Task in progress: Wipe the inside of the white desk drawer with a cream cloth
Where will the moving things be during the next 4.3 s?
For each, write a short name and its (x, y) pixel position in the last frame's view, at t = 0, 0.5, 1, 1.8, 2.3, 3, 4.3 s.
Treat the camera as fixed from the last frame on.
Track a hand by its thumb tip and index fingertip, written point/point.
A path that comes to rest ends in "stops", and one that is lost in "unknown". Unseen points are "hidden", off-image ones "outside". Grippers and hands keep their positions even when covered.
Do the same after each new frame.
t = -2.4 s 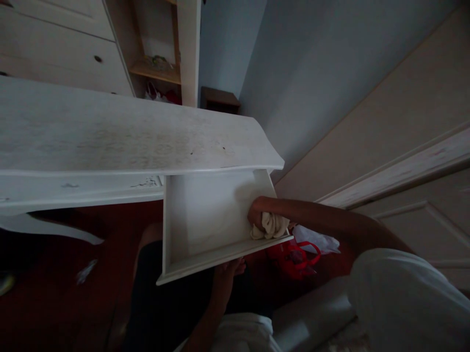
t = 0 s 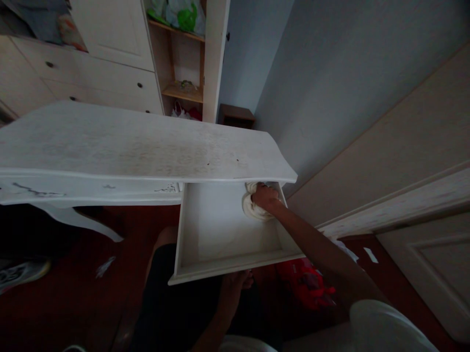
cream cloth: (256, 202) (257, 206) (275, 241) (210, 258) (207, 251) (217, 214) (209, 197)
right hand: (257, 195)/(263, 188) (254, 198)/(260, 191) (267, 242)/(269, 233) (196, 262)/(200, 255) (188, 250)/(188, 250) (204, 203)/(218, 198) (207, 206)/(205, 190)

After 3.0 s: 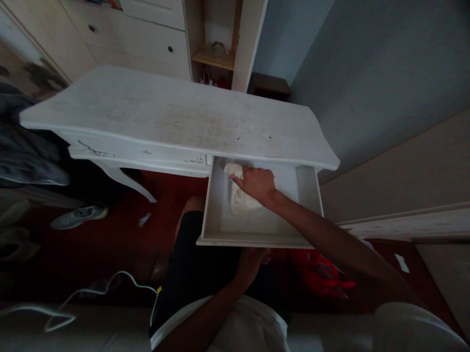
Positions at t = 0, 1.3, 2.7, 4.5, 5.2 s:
cream cloth: (242, 191) (234, 173) (263, 178) hidden (298, 240)
white desk drawer: (263, 202) (260, 206) (259, 206) (251, 208) (251, 207)
right hand: (230, 178)/(244, 175) (232, 182)/(231, 166) (272, 166)/(273, 160) unknown

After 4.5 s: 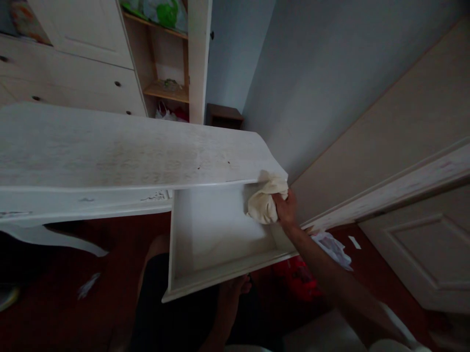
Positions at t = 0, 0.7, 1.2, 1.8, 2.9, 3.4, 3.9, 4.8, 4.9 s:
cream cloth: hidden (272, 257) (164, 276) (199, 218) (271, 176) (230, 158) (236, 160) stops
white desk drawer: (224, 235) (225, 234) (235, 229) (233, 232) (231, 233) (229, 234) (229, 234) (237, 215) (235, 211)
left hand: (244, 272)/(245, 274) (245, 273)/(246, 276) (243, 265)/(245, 269) (245, 273)/(248, 274) (243, 273)/(245, 274) (241, 274)/(243, 274) (240, 278)/(243, 275) (235, 238)/(238, 242) (233, 229)/(238, 233)

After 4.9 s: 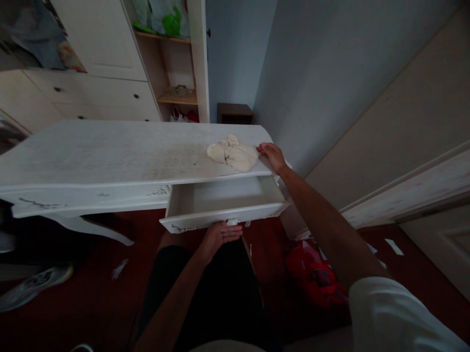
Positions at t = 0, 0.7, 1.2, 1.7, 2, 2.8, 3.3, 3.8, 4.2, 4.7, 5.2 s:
cream cloth: (233, 154) (233, 154) (233, 154) (233, 154) (233, 154) (223, 155) (186, 194) (190, 200) (210, 202) (246, 198) (233, 192)
white desk drawer: (225, 203) (220, 189) stops
left hand: (228, 223)/(234, 227) (222, 188)/(228, 190) (225, 190)/(225, 191) (222, 189)/(222, 190) (218, 191)/(220, 194) (160, 151)/(160, 158) stops
right hand: (262, 143)/(259, 148) (260, 146)/(259, 148) (258, 147)/(257, 149) (257, 147)/(258, 148) (257, 147)/(257, 148) (221, 164)/(224, 142) (191, 214)/(175, 205) (197, 212)/(185, 203) (218, 212)/(207, 203) (250, 207)/(242, 193) (234, 200)/(235, 183)

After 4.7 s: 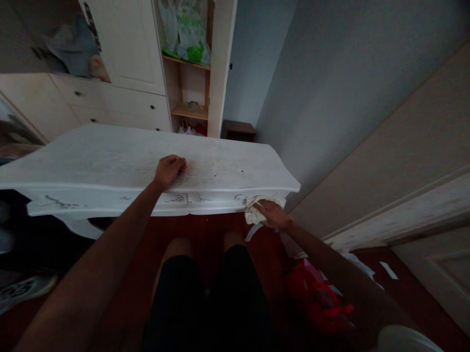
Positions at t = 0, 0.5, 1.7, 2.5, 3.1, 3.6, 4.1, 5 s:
cream cloth: (256, 210) (246, 204) (231, 213) (289, 174) (244, 163) stops
right hand: (261, 220)/(253, 206) (248, 212)/(249, 195) (232, 226)/(225, 210) (286, 185)/(295, 167) (243, 173)/(242, 156) (278, 158)/(278, 169) (277, 158)/(275, 169) (277, 165)/(278, 165)

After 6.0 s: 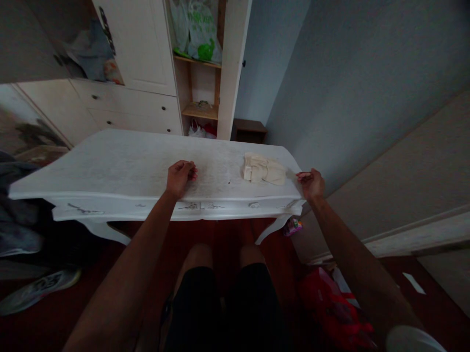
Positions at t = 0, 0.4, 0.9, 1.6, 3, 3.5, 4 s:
cream cloth: (264, 170) (264, 170) (264, 170) (264, 170) (264, 170) (267, 170) (249, 201)
white desk drawer: (250, 206) (250, 206) (251, 207) (262, 229) (262, 245) stops
left hand: (194, 163)/(193, 167) (193, 164)/(193, 168) (193, 164)/(194, 168) (195, 163)/(193, 168) (223, 161)/(223, 164) (275, 182)/(268, 157) (249, 224)/(253, 202)
right hand: (312, 166)/(304, 175) (274, 213)/(268, 219) (256, 202)/(250, 208) (273, 245)/(262, 254) (272, 290)/(261, 290) unknown

